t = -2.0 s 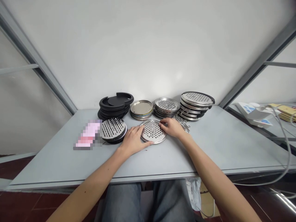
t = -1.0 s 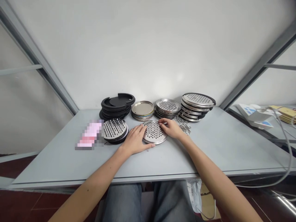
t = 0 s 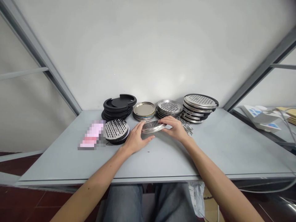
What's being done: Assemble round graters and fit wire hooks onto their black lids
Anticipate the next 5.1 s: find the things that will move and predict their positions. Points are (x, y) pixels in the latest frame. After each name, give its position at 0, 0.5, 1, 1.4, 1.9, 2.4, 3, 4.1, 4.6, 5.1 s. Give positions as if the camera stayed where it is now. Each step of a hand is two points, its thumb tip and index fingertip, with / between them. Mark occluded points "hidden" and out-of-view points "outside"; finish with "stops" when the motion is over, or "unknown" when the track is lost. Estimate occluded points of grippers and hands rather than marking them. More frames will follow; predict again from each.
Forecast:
round perforated steel grater with cream underside: (154, 127) (151, 123) (151, 124) (152, 124) (154, 126) (155, 124) (154, 131) (154, 134) stops
left hand: (152, 136)/(147, 122) (148, 129)/(147, 122) (146, 126)/(147, 122) (149, 128)/(147, 124) (150, 129)/(148, 125) (151, 132)/(152, 122) (149, 140)/(156, 130) (153, 142)/(151, 131) (153, 142)/(152, 131) unknown
right hand: (160, 128)/(157, 123) (161, 125)/(162, 114) (162, 123)/(162, 119) (163, 121)/(163, 120) (166, 120)/(162, 119) (170, 118)/(163, 116) (160, 126)/(158, 124) (159, 132)/(155, 128) stops

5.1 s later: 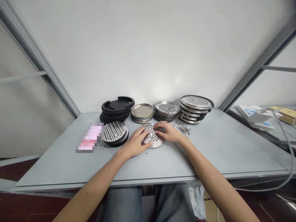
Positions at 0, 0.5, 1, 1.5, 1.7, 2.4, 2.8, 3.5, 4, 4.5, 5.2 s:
round black plastic lid: (118, 104) (118, 104) (118, 104) (118, 104) (118, 105) (120, 105) (121, 105) (126, 104) (137, 105) (151, 114) (150, 123)
right hand: (156, 132)/(153, 129) (158, 129)/(155, 128) (159, 128)/(156, 127) (160, 127)/(157, 127) (160, 127)/(157, 126) (160, 128)/(157, 126) (160, 128)/(156, 126) (160, 128)/(157, 126) (160, 128)/(157, 126) (172, 112)/(161, 112) (165, 121)/(161, 114)

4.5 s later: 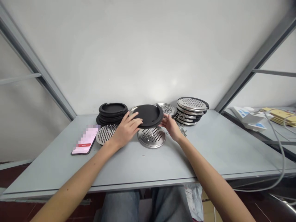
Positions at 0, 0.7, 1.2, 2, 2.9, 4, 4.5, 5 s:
round perforated steel grater with cream underside: (152, 137) (152, 137) (152, 137) (151, 141) (160, 133) (158, 125) (156, 130) (154, 135)
round black plastic lid: (148, 116) (147, 126) (145, 124) (145, 127) (147, 130) (148, 142) (144, 137) (148, 138)
left hand: (140, 127)/(144, 123) (150, 143)/(153, 132) (143, 139)/(148, 133) (142, 141)/(148, 135) (144, 145)/(150, 139) (145, 160)/(147, 148) (142, 147)/(145, 140) (140, 144)/(141, 132)
right hand: (169, 114)/(158, 114) (161, 123)/(158, 116) (160, 124)/(158, 121) (156, 132)/(154, 129) (163, 121)/(162, 117) (170, 116)/(170, 112) (165, 119)/(165, 115) (161, 124)/(160, 121)

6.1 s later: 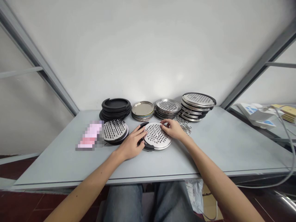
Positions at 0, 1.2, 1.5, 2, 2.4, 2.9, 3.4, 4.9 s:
left hand: (142, 142)/(149, 132) (145, 141)/(150, 131) (149, 145)/(152, 131) (150, 143)/(146, 126) (150, 144)/(141, 122) stops
right hand: (161, 125)/(160, 124) (159, 125)/(156, 124) (158, 124)/(155, 123) (165, 142)/(158, 120) (164, 145)/(156, 122) stops

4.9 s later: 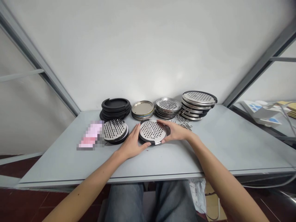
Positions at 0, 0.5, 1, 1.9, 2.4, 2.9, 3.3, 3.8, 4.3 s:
round perforated steel grater with cream underside: (153, 132) (152, 132) (152, 132) (153, 127) (153, 125) (153, 126) (153, 129) (152, 132) (153, 132)
left hand: (149, 143)/(141, 123) (149, 143)/(140, 122) (150, 147)/(142, 125) (146, 136)/(145, 129) (145, 135)/(144, 128) (145, 135)/(145, 127) (148, 141)/(148, 128) (151, 147)/(150, 131) (150, 144)/(150, 131)
right hand: (163, 143)/(156, 120) (161, 143)/(155, 120) (160, 144)/(154, 122) (162, 127)/(160, 116) (159, 126)/(161, 113) (160, 126)/(160, 115) (173, 121)/(166, 111) (169, 116)/(161, 114) (164, 120)/(162, 115)

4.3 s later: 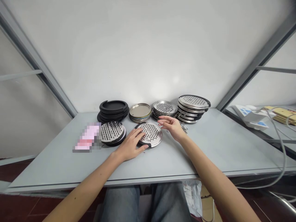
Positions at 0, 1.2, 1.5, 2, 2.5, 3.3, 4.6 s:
round perforated steel grater with cream underside: (149, 134) (152, 120) (154, 118) (154, 137) (149, 137) hidden (146, 135)
round black plastic lid: (148, 136) (150, 126) (152, 125) (152, 135) (147, 135) hidden (145, 133)
left hand: (147, 146)/(147, 133) (143, 139)/(138, 121) (144, 142)/(143, 123) (148, 150)/(144, 125) (148, 151)/(146, 131) unknown
right hand: (160, 122)/(159, 118) (161, 121)/(160, 117) (163, 118)/(160, 118) (159, 122)/(158, 128) (157, 123)/(160, 134) (159, 119)/(157, 125) (158, 125)/(157, 123)

